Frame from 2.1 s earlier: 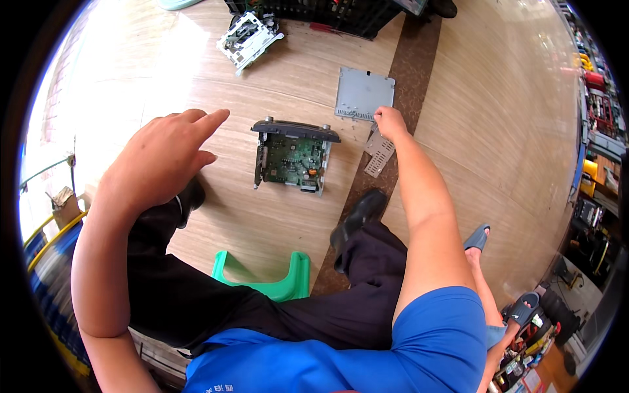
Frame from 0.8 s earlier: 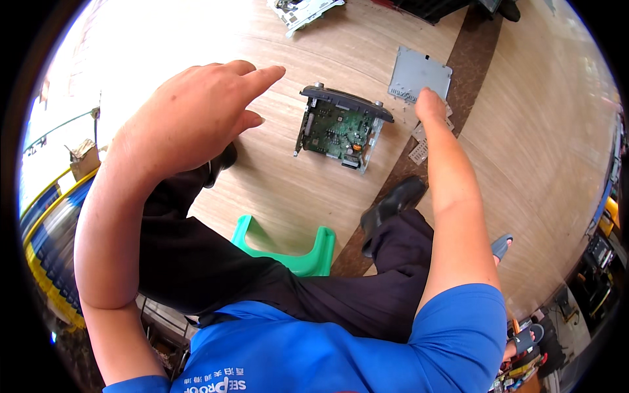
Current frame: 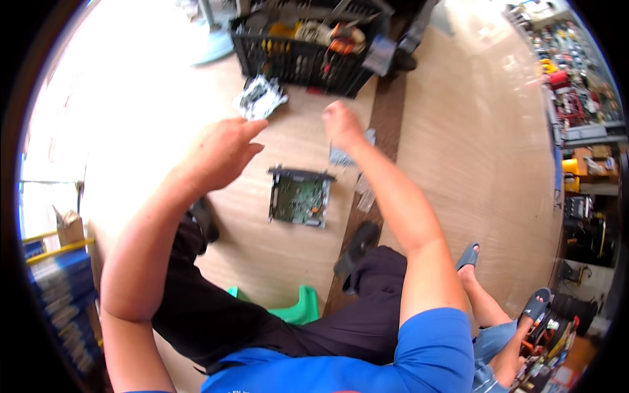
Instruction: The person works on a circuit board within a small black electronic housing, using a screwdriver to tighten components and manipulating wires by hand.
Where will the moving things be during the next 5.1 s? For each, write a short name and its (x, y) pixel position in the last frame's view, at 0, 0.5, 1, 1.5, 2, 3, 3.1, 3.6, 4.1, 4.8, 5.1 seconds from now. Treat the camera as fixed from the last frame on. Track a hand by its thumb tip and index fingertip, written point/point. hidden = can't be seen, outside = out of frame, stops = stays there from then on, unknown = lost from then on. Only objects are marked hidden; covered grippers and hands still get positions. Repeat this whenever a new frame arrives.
tiny metal screw: hidden (316, 199) (304, 223) (314, 167) (299, 149) hidden hidden hidden hidden hidden hidden
left hand: (258, 147)/(260, 126) (315, 198)/(313, 203) (302, 228)/(290, 229) (307, 163)/(311, 176) (296, 146)/(300, 163) (310, 169)/(309, 181) (311, 167)/(309, 179) (307, 169)/(304, 180) (306, 170)/(303, 181) (307, 168)/(302, 176) (310, 169)/(304, 175)
right hand: (326, 116)/(328, 112) (319, 211)/(322, 203) (306, 230)/(314, 222) (317, 186)/(323, 163) (343, 147)/(336, 139) (373, 85)/(380, 68) (375, 85)/(384, 69) (373, 87)/(382, 69) (373, 88)/(380, 69) (374, 87)/(385, 67) (379, 90)/(388, 74)

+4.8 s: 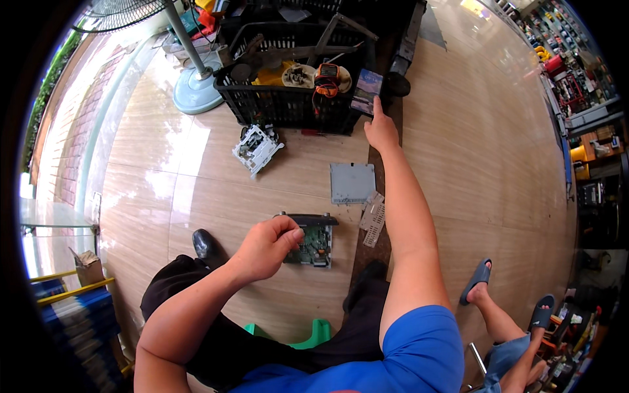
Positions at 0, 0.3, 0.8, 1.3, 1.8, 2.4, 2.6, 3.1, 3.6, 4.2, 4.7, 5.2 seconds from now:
right hand: (368, 123)/(377, 99) (373, 125)/(380, 106) (376, 119)/(385, 99) (360, 109)/(373, 102) (363, 112)/(379, 102) (362, 115)/(381, 104) (355, 115)/(368, 100) (364, 118)/(374, 102) (361, 124)/(369, 104) (369, 124)/(385, 98) (373, 104)/(367, 93) (381, 107)/(376, 94)

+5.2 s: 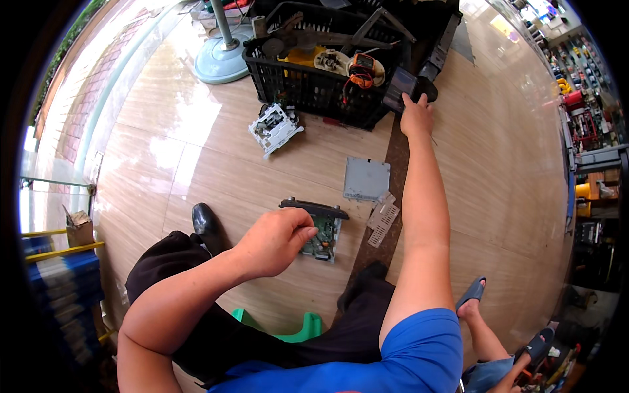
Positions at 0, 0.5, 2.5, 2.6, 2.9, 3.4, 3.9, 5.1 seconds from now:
small green-handled screwdriver: hidden hidden (469, 159) (462, 173) (349, 306) (346, 271) (348, 272) (341, 266)
tiny metal screw: hidden hidden hidden hidden (336, 271) (325, 251) (332, 255) (319, 245)
left hand: (313, 231)/(307, 231) (320, 230)/(314, 230) (300, 193)/(300, 198) (295, 189)/(297, 197) (330, 259)/(337, 266) (320, 248)/(328, 257) (327, 250)/(337, 257) (314, 242)/(319, 249)
right hand: (409, 108)/(406, 94) (412, 122)/(402, 103) (466, 140)/(461, 123) (458, 157)/(453, 141) (345, 296)/(347, 291) (344, 268)/(343, 262) (346, 271)/(344, 264) (342, 267)/(346, 261)

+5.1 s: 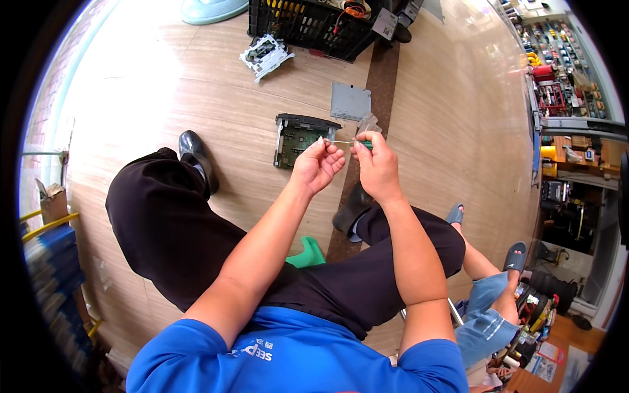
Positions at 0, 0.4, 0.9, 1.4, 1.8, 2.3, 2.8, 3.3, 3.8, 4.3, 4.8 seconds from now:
small green-handled screwdriver: (356, 143) (352, 147) (349, 151) (330, 158) (322, 165) (312, 173) (305, 171) (313, 165) (313, 167) (309, 168) (304, 172)
tiny metal screw: (324, 140) (324, 140) (327, 145) (315, 155) (307, 163) (299, 170) stops
left hand: (318, 138)/(325, 143) (319, 138)/(327, 143) (322, 142)/(330, 150) (315, 147)/(322, 155) (318, 159)/(323, 166) (296, 169)/(301, 175) (288, 168)/(295, 171) stops
right hand: (357, 144)/(359, 139) (354, 149)/(355, 141) (352, 155)/(352, 146) (333, 164)/(335, 160) (337, 165)/(339, 164) (312, 176)/(313, 169) (308, 175)/(308, 167) (317, 168)/(316, 163) (316, 171)/(316, 166) (312, 172)/(314, 166) (304, 176)/(307, 172)

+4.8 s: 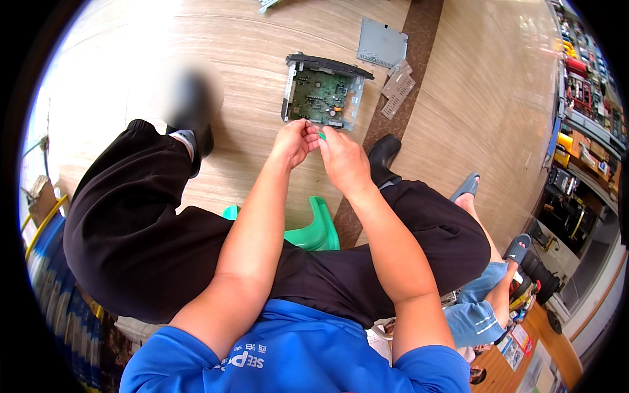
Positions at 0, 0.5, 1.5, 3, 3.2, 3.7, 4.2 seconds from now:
small green-handled screwdriver: (321, 136) (324, 132) (309, 123) (301, 120) stops
left hand: (303, 119)/(311, 122) (303, 119)/(312, 123) (297, 119)/(304, 119) (294, 119)/(299, 116) stops
right hand: (321, 141)/(325, 135) (325, 137)/(328, 131) (309, 130)/(311, 120) (303, 123)/(302, 114) stops

